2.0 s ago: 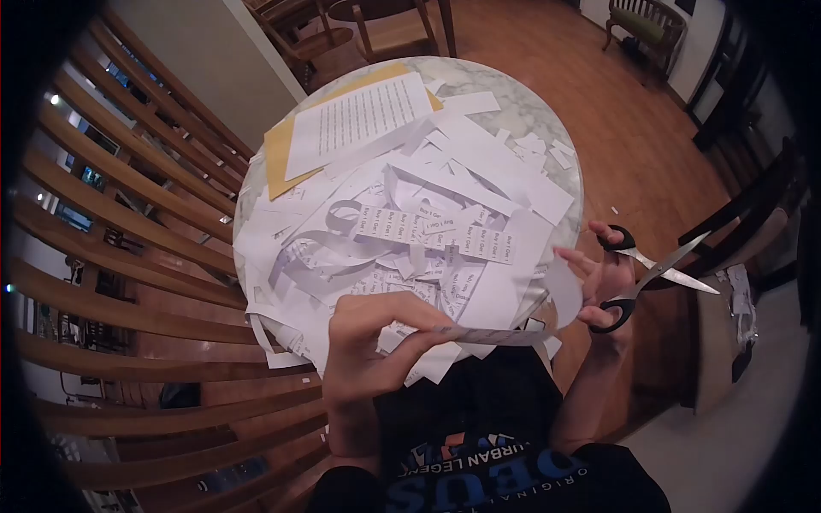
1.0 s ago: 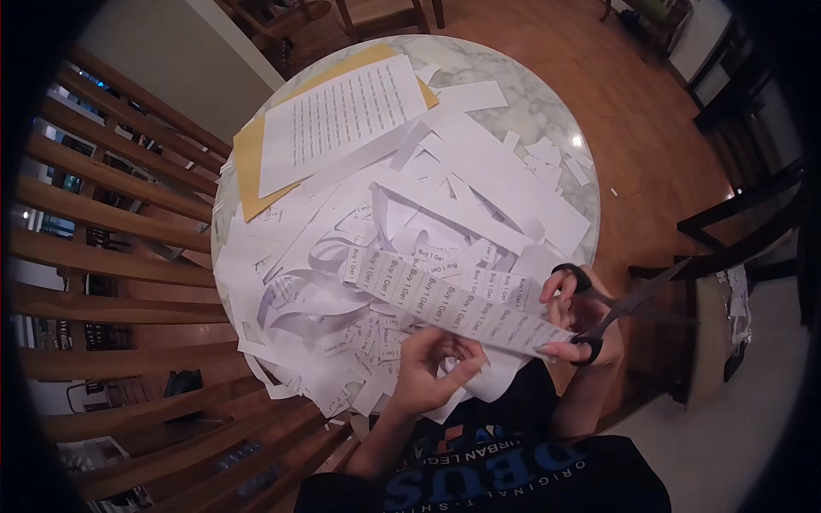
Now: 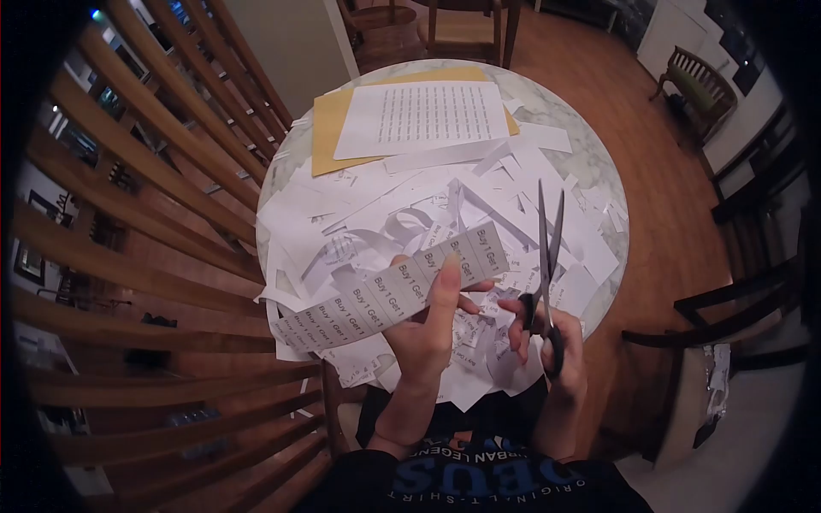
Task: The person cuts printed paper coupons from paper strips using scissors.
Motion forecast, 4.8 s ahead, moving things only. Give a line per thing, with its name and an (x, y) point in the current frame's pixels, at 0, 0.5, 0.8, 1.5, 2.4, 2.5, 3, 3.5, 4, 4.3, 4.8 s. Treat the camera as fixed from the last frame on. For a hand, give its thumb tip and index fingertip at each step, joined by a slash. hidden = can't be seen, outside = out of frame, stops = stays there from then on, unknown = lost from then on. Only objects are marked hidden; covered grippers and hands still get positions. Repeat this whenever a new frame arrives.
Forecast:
black-handled scissors: (544, 289) (518, 347) (618, 353) (607, 349) (513, 344) (499, 354) (487, 348) (492, 346) (495, 344) (492, 341) (490, 336)
printed paper coupon strip: (391, 295) (392, 337) (414, 346) (422, 366) (378, 352) (375, 349) (373, 349) (378, 354) (384, 353) (380, 352) (377, 349)
left hand: (447, 263)/(444, 252) (444, 316)/(446, 295) (469, 323)/(480, 298) (504, 334)/(504, 316) (434, 317)/(433, 310) (433, 314)/(433, 311) (443, 316)/(442, 316) (452, 324)/(448, 309) (455, 321)/(453, 316) (449, 320)/(445, 317) (444, 316)/(440, 321)
right hand: (533, 348)/(507, 299) (518, 412)/(495, 375) (538, 346)/(560, 338) (544, 336)/(556, 336) (511, 398)/(487, 370) (499, 409)/(481, 378) (478, 406)/(487, 383) (486, 408)/(494, 386) (487, 407)/(498, 385) (482, 398)/(498, 382) (480, 388)/(497, 382)

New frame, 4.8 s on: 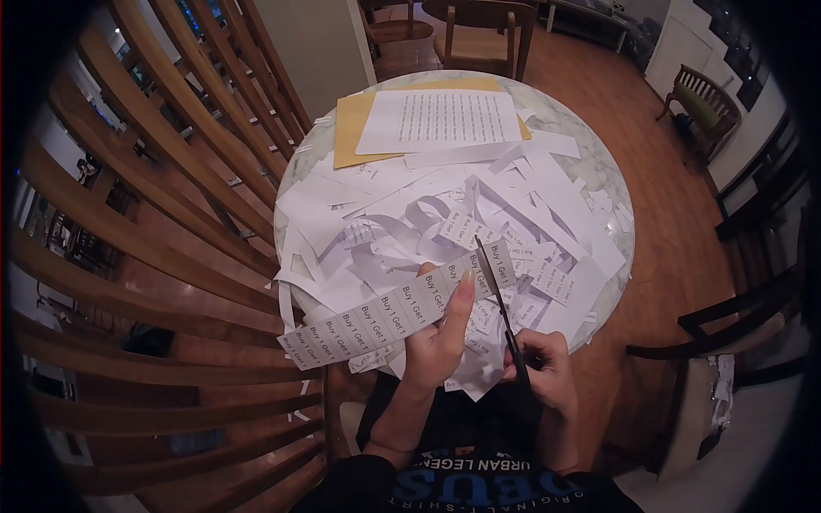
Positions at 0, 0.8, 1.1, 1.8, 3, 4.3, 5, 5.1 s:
black-handled scissors: (505, 315) (504, 307) (513, 306) (617, 315) (519, 325) (512, 315) (521, 305) (528, 305)
printed paper coupon strip: (399, 310) (399, 298) (397, 297) (448, 320) (413, 316) (409, 315) (405, 301) (406, 300)
left hand: (466, 278)/(463, 284) (468, 267)/(468, 265) (464, 264)/(476, 254) (528, 313)/(529, 311) (464, 282)/(469, 274) (460, 277)/(466, 271) (456, 278)/(463, 256) (455, 274)/(463, 256)
right hand: (495, 368)/(512, 363) (499, 354)/(510, 355) (502, 353)/(514, 355) (545, 338)/(564, 317) (512, 380)/(519, 367) (505, 364)/(521, 364) (513, 350)/(527, 355) (515, 348)/(530, 355)

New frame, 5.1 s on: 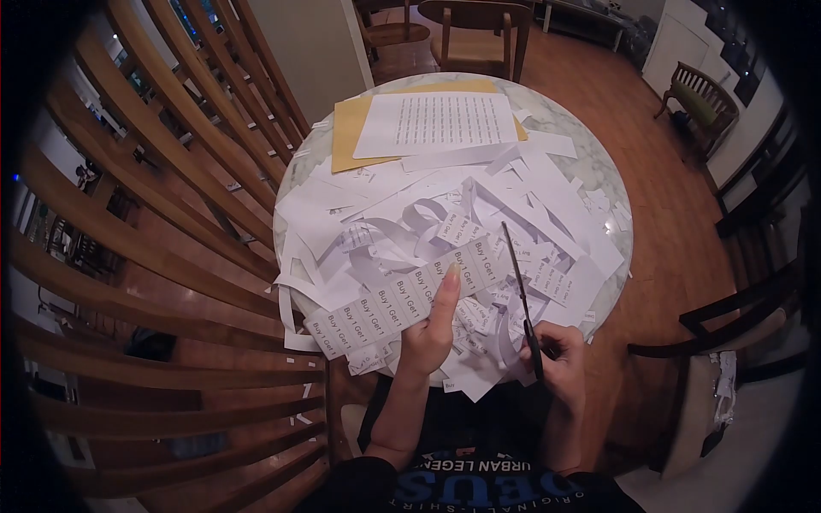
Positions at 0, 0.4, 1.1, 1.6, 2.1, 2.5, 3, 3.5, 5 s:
black-handled scissors: (525, 305) (517, 326) (510, 324) (511, 322) (507, 316) (506, 316) (535, 307) (518, 327) (512, 320)
printed paper coupon strip: (403, 303) (409, 308) (415, 316) (418, 317) (414, 314) (411, 315) (416, 301) (415, 309) (426, 315)
left hand: (451, 275)/(459, 258) (449, 275)/(455, 259) (468, 281)/(474, 279) (471, 280)/(475, 276) (464, 278)/(470, 276) (464, 282)/(470, 272) (439, 273)/(471, 270) (450, 282)/(468, 269) (470, 284)/(472, 266)
right hand: (513, 349)/(528, 355) (514, 377)/(524, 365) (509, 381)/(529, 367) (511, 376)/(533, 363) (505, 369)/(525, 366) (505, 365)/(525, 365) (522, 347)/(533, 355) (516, 380)/(523, 364) (512, 372)/(532, 363)

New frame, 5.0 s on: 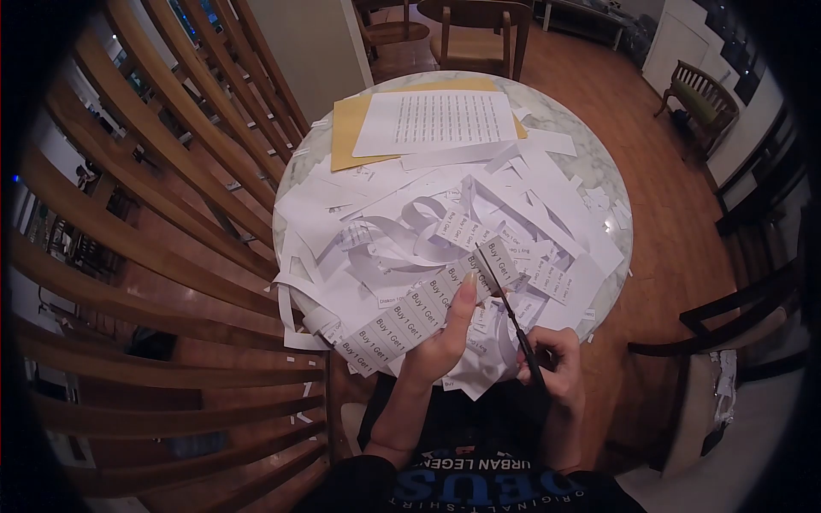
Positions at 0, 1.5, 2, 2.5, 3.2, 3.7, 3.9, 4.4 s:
black-handled scissors: (512, 318) (530, 303) (524, 326) (520, 318) (523, 317) stops
printed paper coupon strip: (425, 313) (430, 290) (426, 298) (437, 303) (438, 303) (437, 302) (438, 301) (429, 306)
left hand: (469, 282)/(471, 264) (439, 271)/(448, 263) (444, 269)/(449, 262) (462, 274)/(469, 275) (461, 275)/(469, 280) (464, 277)/(469, 280) (463, 275)/(470, 276) (460, 276)/(467, 273)
right hand: (512, 370)/(531, 361) (523, 347)/(541, 352) (525, 376)/(535, 361) (520, 372)/(535, 361) (523, 372)/(532, 359) (526, 369)/(533, 357) (522, 367)/(534, 358) (515, 363)/(533, 359)

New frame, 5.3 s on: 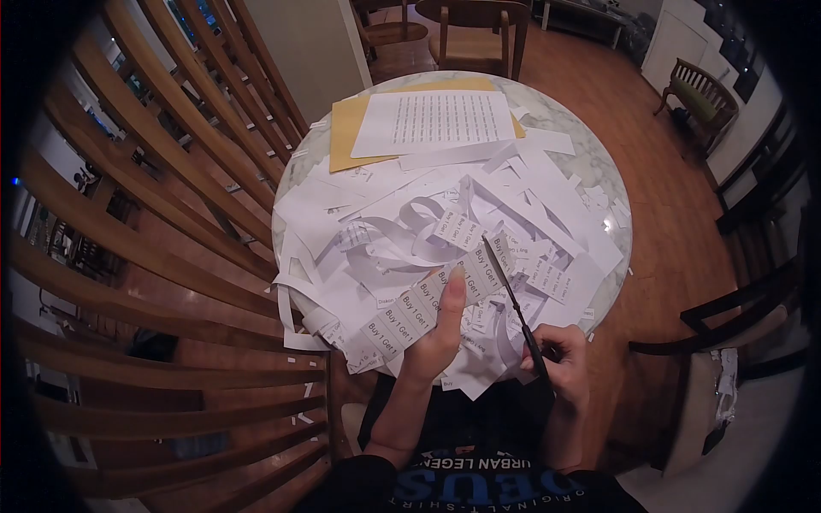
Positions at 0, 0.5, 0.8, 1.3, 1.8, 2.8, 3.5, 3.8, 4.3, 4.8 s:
black-handled scissors: (517, 310) (517, 309) (568, 298) (637, 319) (625, 311) (521, 324) (517, 319) (518, 318) (514, 315) (517, 306)
printed paper coupon strip: (425, 307) (423, 305) (412, 299) (404, 282) (511, 331) (450, 293) (456, 296) (457, 296) (447, 299) (441, 299)
left hand: (456, 274)/(463, 269) (450, 271)/(456, 261) (436, 267)/(442, 257) (417, 262)/(438, 249) (534, 325)/(540, 330) (462, 279)/(466, 283) (469, 280)/(462, 294) (469, 282)/(463, 296) (463, 280)/(463, 290) (458, 278)/(460, 286)
right hand: (517, 358)/(531, 357) (514, 357)/(525, 355) (564, 343)/(542, 333) (630, 358)/(609, 310) (565, 334)/(579, 316) (519, 381)/(523, 360) (517, 377)/(524, 359) (517, 375)/(525, 359) (513, 367)/(529, 358) (514, 354)/(530, 354)

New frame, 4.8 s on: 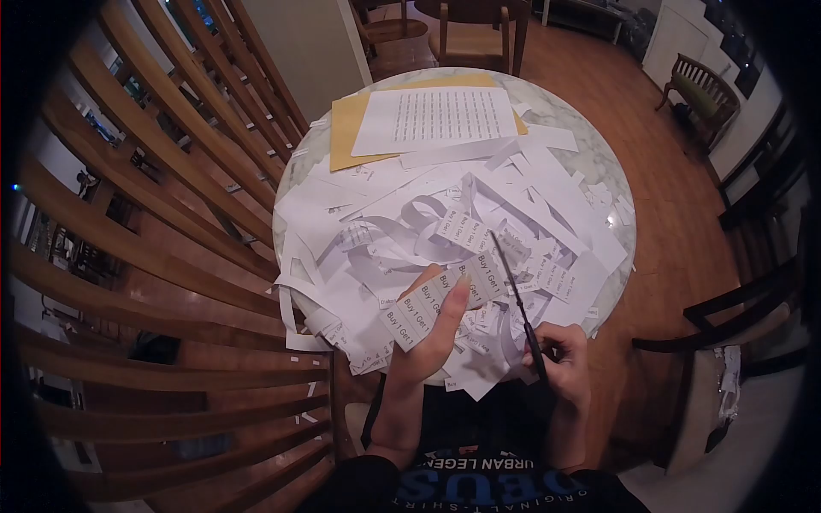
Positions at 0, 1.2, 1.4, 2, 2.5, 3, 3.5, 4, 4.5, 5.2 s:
black-handled scissors: (521, 307) (631, 304) (644, 306) (623, 318) (531, 332) (516, 323) (522, 324) (519, 319) stops
printed paper coupon strip: (444, 300) (503, 315) (496, 327) (484, 333) (438, 298) (446, 299) (457, 294) (456, 291) (455, 291) (447, 294)
left hand: (461, 279)/(463, 287) (502, 324)/(496, 332) (494, 339)/(493, 345) (488, 344)/(493, 351) (438, 298)/(446, 283) (457, 302)/(464, 290) (465, 298)/(474, 287) (467, 293)/(474, 285) (466, 294)/(473, 286) (462, 293)/(469, 278)
right hand: (518, 355)/(534, 355) (580, 315)/(582, 312) (596, 318)/(591, 315) (591, 337)/(581, 328) (527, 386)/(523, 369) (518, 377)/(523, 370) (520, 374)/(528, 365) (517, 369)/(525, 361) (517, 372)/(532, 361) (514, 362)/(532, 360)

